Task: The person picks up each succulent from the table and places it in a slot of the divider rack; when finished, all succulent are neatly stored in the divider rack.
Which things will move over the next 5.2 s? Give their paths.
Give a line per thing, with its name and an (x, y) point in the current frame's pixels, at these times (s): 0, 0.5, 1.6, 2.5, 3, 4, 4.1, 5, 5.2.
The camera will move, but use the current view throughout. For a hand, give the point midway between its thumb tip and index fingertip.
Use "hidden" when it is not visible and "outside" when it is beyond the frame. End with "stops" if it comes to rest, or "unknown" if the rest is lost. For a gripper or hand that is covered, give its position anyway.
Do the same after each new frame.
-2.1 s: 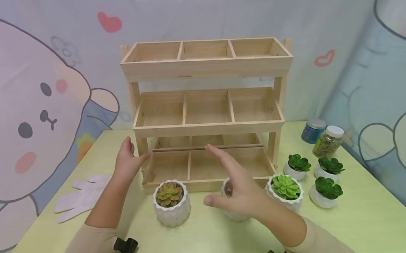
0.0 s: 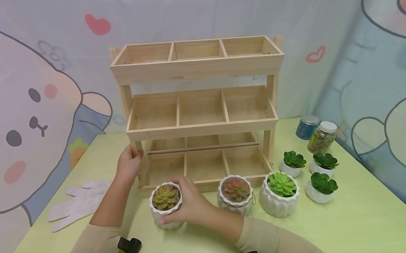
olive succulent in white ribbed pot: (166, 204) (163, 202) (158, 161) (160, 162) (161, 165) (160, 167) (159, 167) (163, 168) (163, 168)
right hand: (166, 196) (162, 193) (159, 153) (162, 152) (163, 156) (161, 160) (161, 160) (170, 170) (180, 175)

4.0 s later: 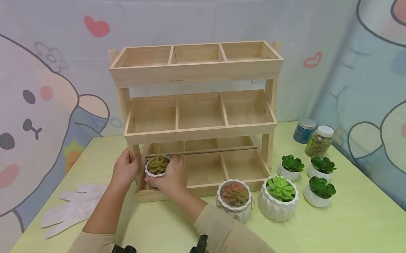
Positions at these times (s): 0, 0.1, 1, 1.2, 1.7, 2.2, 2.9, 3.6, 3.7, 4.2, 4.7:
reddish succulent in white pot: (234, 200) (234, 200) (234, 200) (234, 200) (234, 200) (234, 200) (233, 201) (233, 201) (233, 201) (221, 186) (205, 166)
right hand: (159, 164) (159, 164) (169, 174) (179, 179) (211, 177) (224, 182) (227, 193) (227, 190) (227, 190) (216, 177) (202, 158)

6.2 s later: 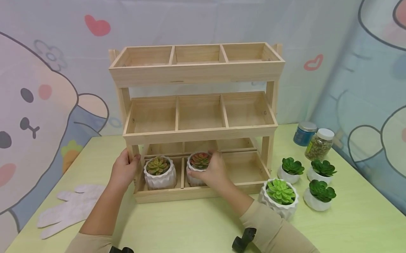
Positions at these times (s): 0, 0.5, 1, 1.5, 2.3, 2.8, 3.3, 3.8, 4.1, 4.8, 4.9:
lime succulent in white ribbed pot: (279, 198) (279, 198) (279, 198) (279, 198) (279, 198) (279, 198) (277, 200) (278, 201) (276, 195) (252, 165) (249, 163)
right hand: (198, 159) (197, 160) (200, 159) (209, 166) (257, 177) (267, 184) (271, 189) (271, 189) (270, 183) (247, 158) (245, 156)

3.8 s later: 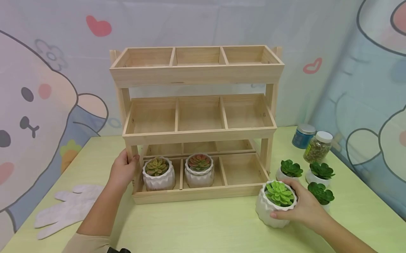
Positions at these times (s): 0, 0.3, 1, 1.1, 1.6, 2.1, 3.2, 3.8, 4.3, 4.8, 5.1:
lime succulent in white ribbed pot: (277, 202) (275, 197) (251, 167) (248, 164) (241, 163) stops
dark green succulent in small white pot: (320, 195) (320, 195) (320, 195) (320, 195) (320, 195) (320, 195) (320, 195) (320, 195) (318, 197) (316, 195) (305, 189)
right hand: (269, 190) (268, 185) (246, 160) (244, 157) (236, 156) (235, 159) (284, 155) (313, 176) (309, 188) (307, 192) (298, 186)

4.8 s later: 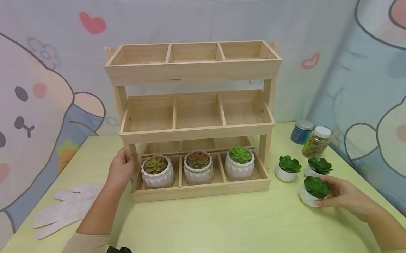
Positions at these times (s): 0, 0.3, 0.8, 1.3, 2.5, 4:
dark green succulent in small white pot: (315, 191) (304, 185) (257, 179) (199, 184) (149, 112) (147, 118)
right hand: (305, 187) (296, 182) (254, 176) (201, 182) (150, 114) (154, 121)

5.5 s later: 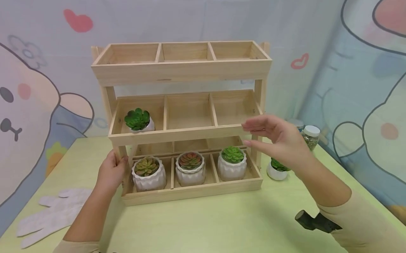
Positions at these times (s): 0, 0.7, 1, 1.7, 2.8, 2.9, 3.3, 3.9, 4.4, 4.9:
dark green succulent in small white pot: (278, 169) (278, 169) (278, 169) (279, 167) (282, 161) (284, 158) (265, 154) (210, 129) (188, 111) (186, 113)
right hand: (242, 135) (273, 147) (277, 154) (275, 160) (273, 157) (274, 155) (258, 151) (206, 130) (186, 112) (185, 115)

